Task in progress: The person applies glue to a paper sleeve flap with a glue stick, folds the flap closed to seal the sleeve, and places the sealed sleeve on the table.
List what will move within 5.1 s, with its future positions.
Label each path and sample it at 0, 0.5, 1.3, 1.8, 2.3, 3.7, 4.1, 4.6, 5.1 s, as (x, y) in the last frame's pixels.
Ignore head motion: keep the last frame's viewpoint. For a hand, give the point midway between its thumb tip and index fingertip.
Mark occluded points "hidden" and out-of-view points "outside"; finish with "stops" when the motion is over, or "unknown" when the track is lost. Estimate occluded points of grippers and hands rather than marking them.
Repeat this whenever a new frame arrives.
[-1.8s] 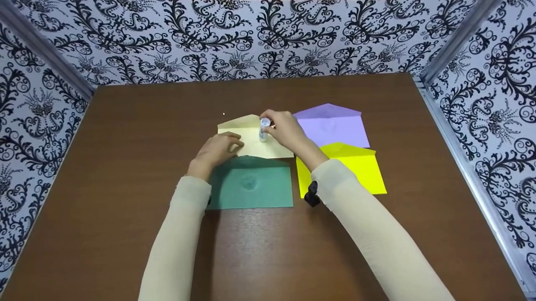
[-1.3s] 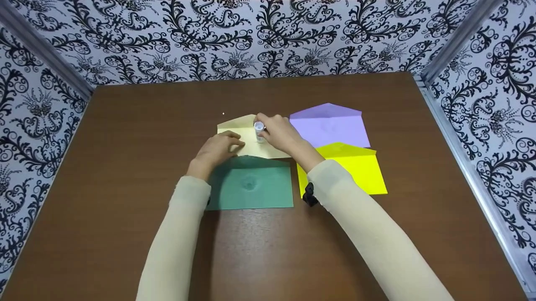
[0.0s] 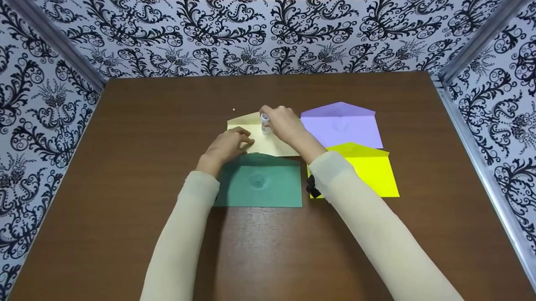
white glue stick: (265, 123) (270, 125) (267, 129) (263, 130) (260, 128) (270, 124) (270, 128) (265, 132) (259, 132)
right hand: (265, 122) (270, 123) (264, 128) (260, 128) (258, 127) (269, 124) (269, 127) (262, 131) (257, 131)

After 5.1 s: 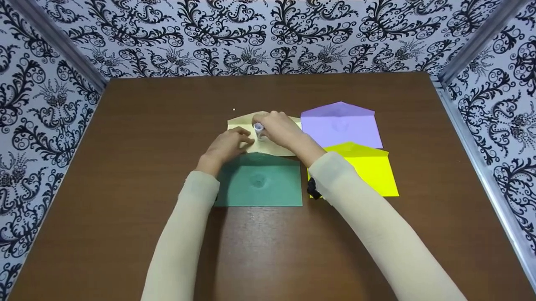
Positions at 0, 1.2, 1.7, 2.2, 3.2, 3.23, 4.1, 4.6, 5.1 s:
white glue stick: (259, 131) (268, 125) (271, 129) (265, 131) (266, 126) (266, 126) (274, 129) (277, 131) (283, 128)
right hand: (257, 130) (267, 126) (269, 128) (263, 131) (266, 124) (266, 124) (275, 128) (277, 131) (283, 129)

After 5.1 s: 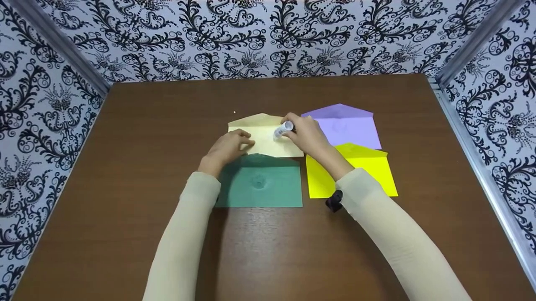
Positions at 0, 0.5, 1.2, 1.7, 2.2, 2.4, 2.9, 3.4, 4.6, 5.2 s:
white glue stick: (283, 130) (288, 126) (297, 121) (301, 120) (302, 120) (303, 119) (306, 120) stops
left hand: (254, 150) (252, 150) (262, 132) (264, 132) (264, 134) (264, 138) (266, 145) (267, 148) (263, 148) (262, 146)
right hand: (283, 131) (291, 127) (300, 122) (305, 121) (307, 121) (308, 121) (310, 121) stops

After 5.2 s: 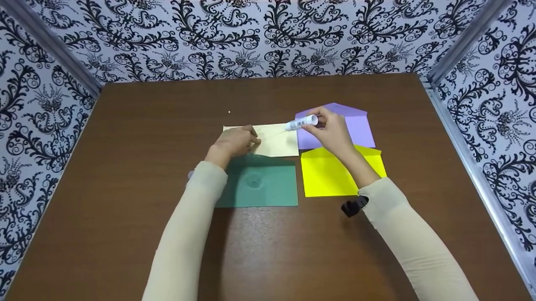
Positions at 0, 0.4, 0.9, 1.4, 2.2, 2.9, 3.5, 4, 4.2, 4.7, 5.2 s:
white glue stick: (301, 123) (303, 124) (305, 123) (306, 124) (311, 122) (322, 116) (328, 113) (337, 114) (341, 115) (345, 117) (347, 118)
left hand: (257, 146) (258, 147) (253, 144) (261, 144) (260, 143) (263, 135) (291, 140) (310, 144) (314, 144) (316, 146) (316, 148)
right hand: (306, 124) (308, 124) (310, 124) (311, 125) (317, 124) (328, 118) (334, 113) (343, 114) (346, 115) (350, 117) (350, 116)

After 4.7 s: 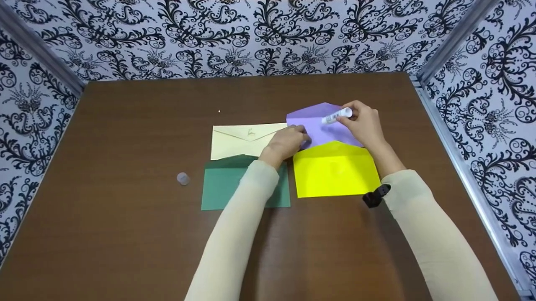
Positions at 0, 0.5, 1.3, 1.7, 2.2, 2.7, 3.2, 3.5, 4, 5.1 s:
white glue stick: (337, 116) (338, 117) (339, 122) (332, 123) (327, 121) (325, 118) (329, 116) (332, 116) (337, 118) (333, 125)
right hand: (341, 116) (342, 116) (339, 122) (332, 122) (328, 121) (325, 117) (331, 114) (336, 115) (340, 117) (332, 126)

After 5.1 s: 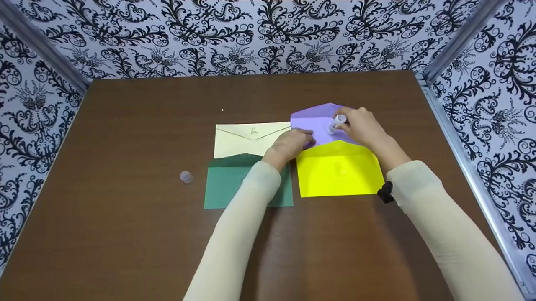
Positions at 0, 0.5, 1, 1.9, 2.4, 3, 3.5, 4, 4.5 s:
white glue stick: (337, 125) (333, 123) (330, 120) (337, 115) (341, 117) (341, 122) (334, 123) (330, 121) (328, 118)
right hand: (336, 125) (332, 123) (331, 120) (339, 114) (343, 118) (342, 123) (335, 124) (331, 121) (329, 118)

